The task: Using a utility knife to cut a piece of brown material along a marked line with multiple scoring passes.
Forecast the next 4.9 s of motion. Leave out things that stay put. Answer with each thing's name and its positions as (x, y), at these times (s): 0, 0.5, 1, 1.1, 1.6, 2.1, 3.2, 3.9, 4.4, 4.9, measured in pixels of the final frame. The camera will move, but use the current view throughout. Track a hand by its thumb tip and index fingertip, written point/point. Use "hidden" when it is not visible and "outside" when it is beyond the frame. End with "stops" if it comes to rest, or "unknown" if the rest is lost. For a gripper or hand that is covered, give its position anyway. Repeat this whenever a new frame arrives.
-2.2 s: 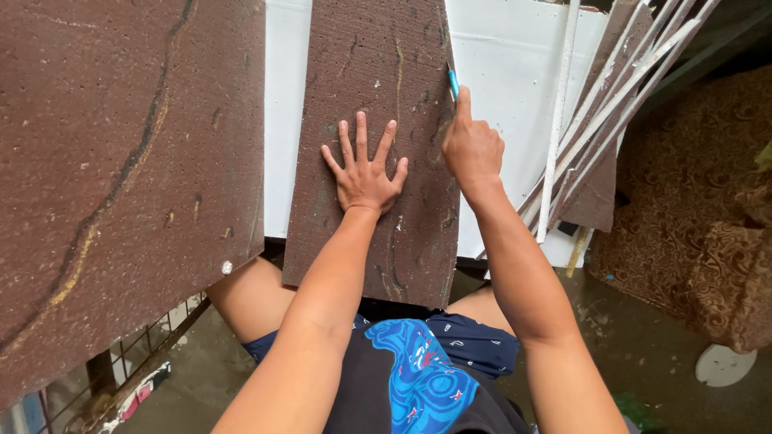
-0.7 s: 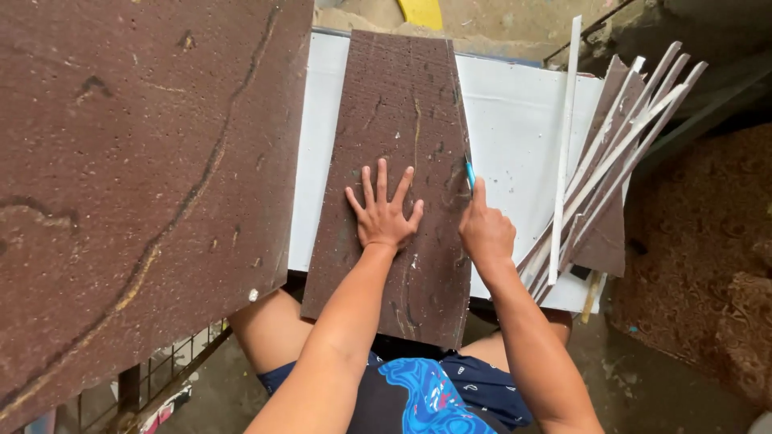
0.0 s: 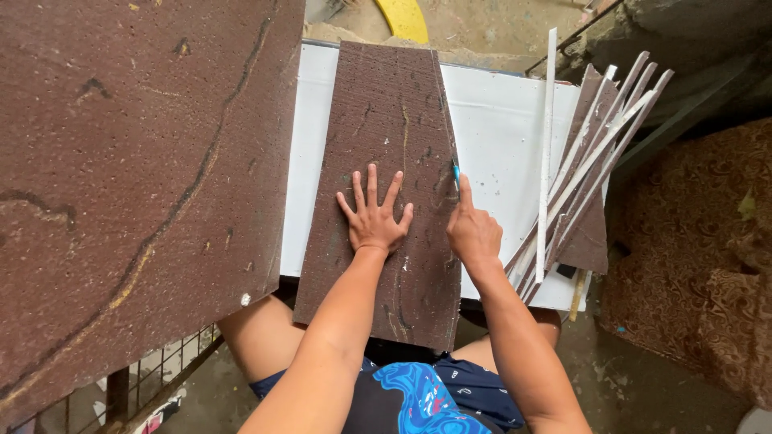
blue utility knife: (457, 175) (456, 172) (455, 173) (456, 172) (457, 177) (459, 191) (462, 245) (475, 278) (480, 231) (487, 217)
narrow brown foam panel: (384, 193) (384, 193) (384, 193) (384, 193) (384, 193) (384, 193) (384, 193) (384, 193) (393, 167) (388, 162)
left hand: (410, 208)/(400, 174) (410, 208)/(401, 174) (409, 208)/(401, 175) (409, 207)/(401, 174) (411, 207)/(401, 173) (410, 207)/(400, 173) (412, 206)/(401, 173) (397, 204)/(382, 171) (361, 186)/(345, 161) (424, 249)/(425, 219)
right hand: (458, 208)/(462, 176) (458, 210)/(457, 177) (459, 211)/(458, 177) (460, 212)/(458, 177) (460, 217)/(460, 183) (462, 230)/(463, 196) (465, 284)/(468, 249) (466, 297)/(470, 290) (471, 251)/(473, 243) (481, 235)/(489, 218)

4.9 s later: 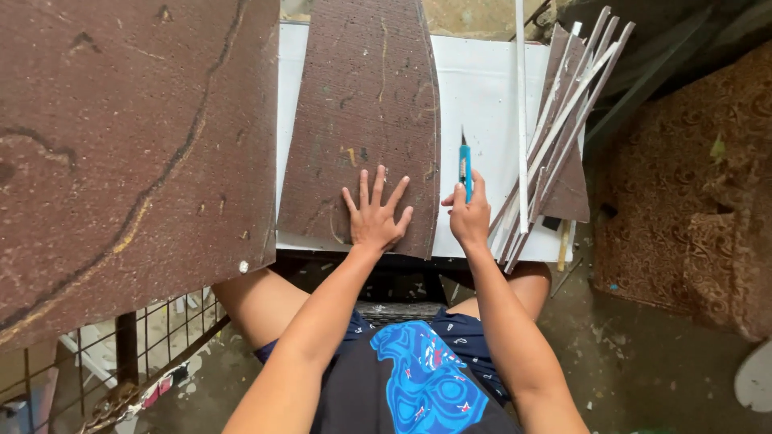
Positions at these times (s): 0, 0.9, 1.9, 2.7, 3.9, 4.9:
blue utility knife: (466, 169) (437, 162) (436, 186) (433, 247) (450, 197) (498, 176)
left hand: (410, 209)/(408, 179) (411, 206)/(408, 175) (409, 203)/(408, 173) (411, 206)/(406, 175) (411, 204)/(403, 172) (345, 176)/(318, 152)
right hand: (461, 185)/(469, 171) (440, 185)/(443, 159) (436, 215)/(440, 191) (430, 276)/(440, 250) (433, 215)/(442, 217) (464, 188)/(475, 189)

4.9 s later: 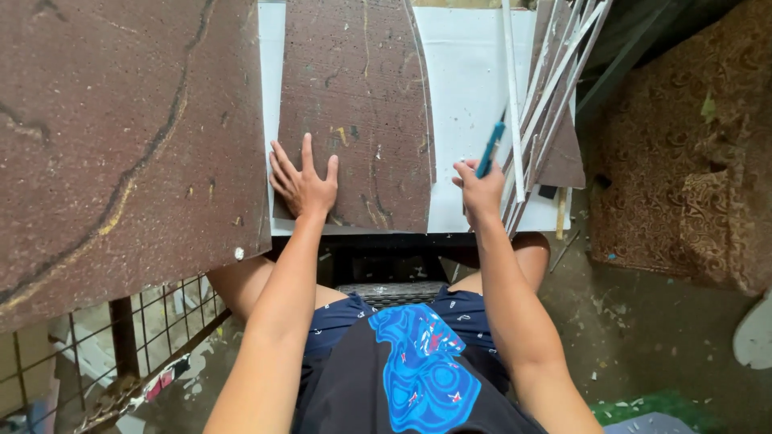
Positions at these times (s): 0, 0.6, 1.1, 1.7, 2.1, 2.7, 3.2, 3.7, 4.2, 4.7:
blue utility knife: (491, 147) (459, 122) (453, 116) (473, 102) (573, 146) (687, 195) (545, 176) (451, 174) (457, 149) (408, 55)
narrow brown foam panel: (355, 100) (355, 100) (355, 100) (355, 100) (359, 93) (371, 125) (368, 139) (362, 152) stops
long curved foam strip: (426, 78) (426, 78) (426, 79) (452, 68) (565, 78) (542, 97) stops
short foam strip: (466, 199) (449, 190) (445, 187) (460, 176) (541, 213) (537, 163) stops
left hand: (335, 159)/(307, 135) (332, 161)/(309, 138) (331, 160)/(308, 138) (324, 161)/(299, 138) (331, 162)/(307, 137) (345, 190)/(322, 170) (346, 211)/(323, 192) (343, 224)/(319, 205) (392, 161)/(383, 129) (390, 159)/(381, 124)
right hand: (457, 162)/(469, 163) (443, 148)/(453, 148) (434, 142)/(446, 140) (453, 123)/(464, 123) (546, 163)/(558, 163) (659, 193)/(665, 207) (524, 176)/(521, 181) (434, 185)/(439, 195) (449, 172)/(447, 165) (408, 83)/(412, 55)

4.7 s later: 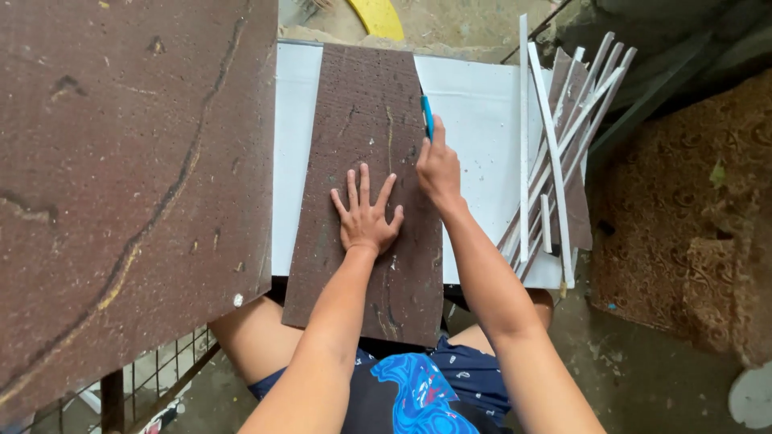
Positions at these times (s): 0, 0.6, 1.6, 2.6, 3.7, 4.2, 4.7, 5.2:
blue utility knife: (427, 116) (416, 87) (417, 88) (416, 82) stops
right hand: (425, 143)/(431, 116) (419, 115)/(421, 89) (420, 115)/(422, 89) (420, 116)/(422, 80) stops

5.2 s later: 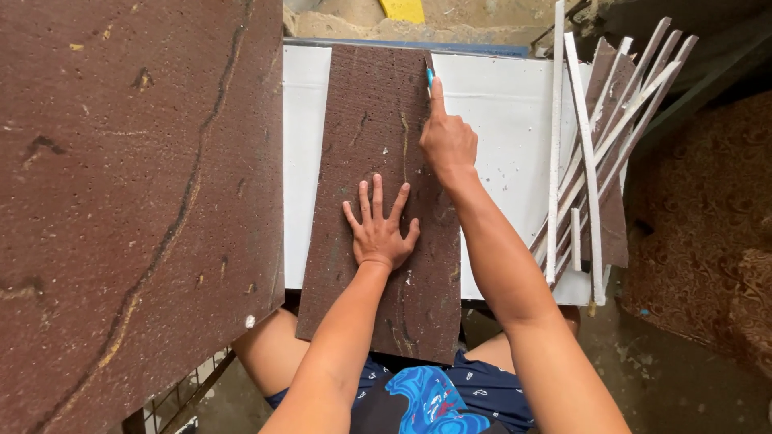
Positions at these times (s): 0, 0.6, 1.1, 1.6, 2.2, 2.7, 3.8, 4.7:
blue utility knife: (429, 81) (431, 86) (433, 89) (435, 94) (437, 100) (439, 106) (442, 121) (445, 132)
right hand: (433, 121)/(438, 77) (436, 128)/(440, 84) (438, 132)/(440, 89) (440, 136)/(442, 94) (443, 144)/(445, 102) (444, 148)/(446, 107) (447, 163)/(449, 121) (449, 173)/(452, 134)

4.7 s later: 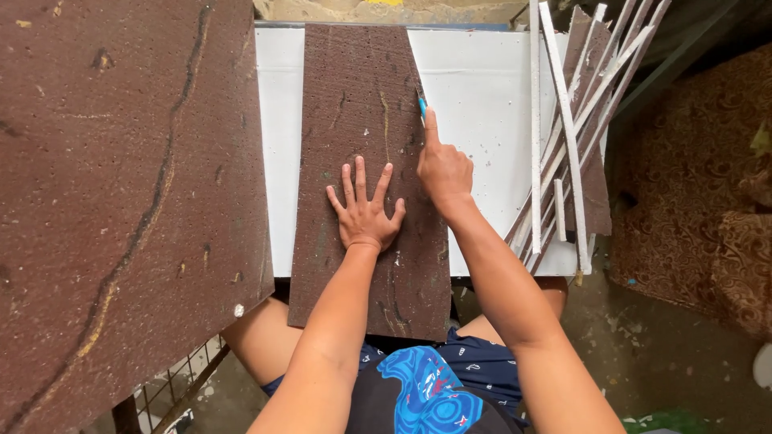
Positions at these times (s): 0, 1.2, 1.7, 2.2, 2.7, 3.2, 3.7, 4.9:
blue utility knife: (422, 108) (426, 121) (427, 127) (429, 134) (431, 139) (433, 147) (435, 154) (439, 172)
right hand: (429, 150)/(430, 110) (433, 162)/(434, 122) (433, 167)/(435, 128) (437, 173)/(438, 135) (437, 178)/(439, 139) (439, 186)/(441, 147) (440, 193)/(442, 154) (442, 209)/(445, 173)

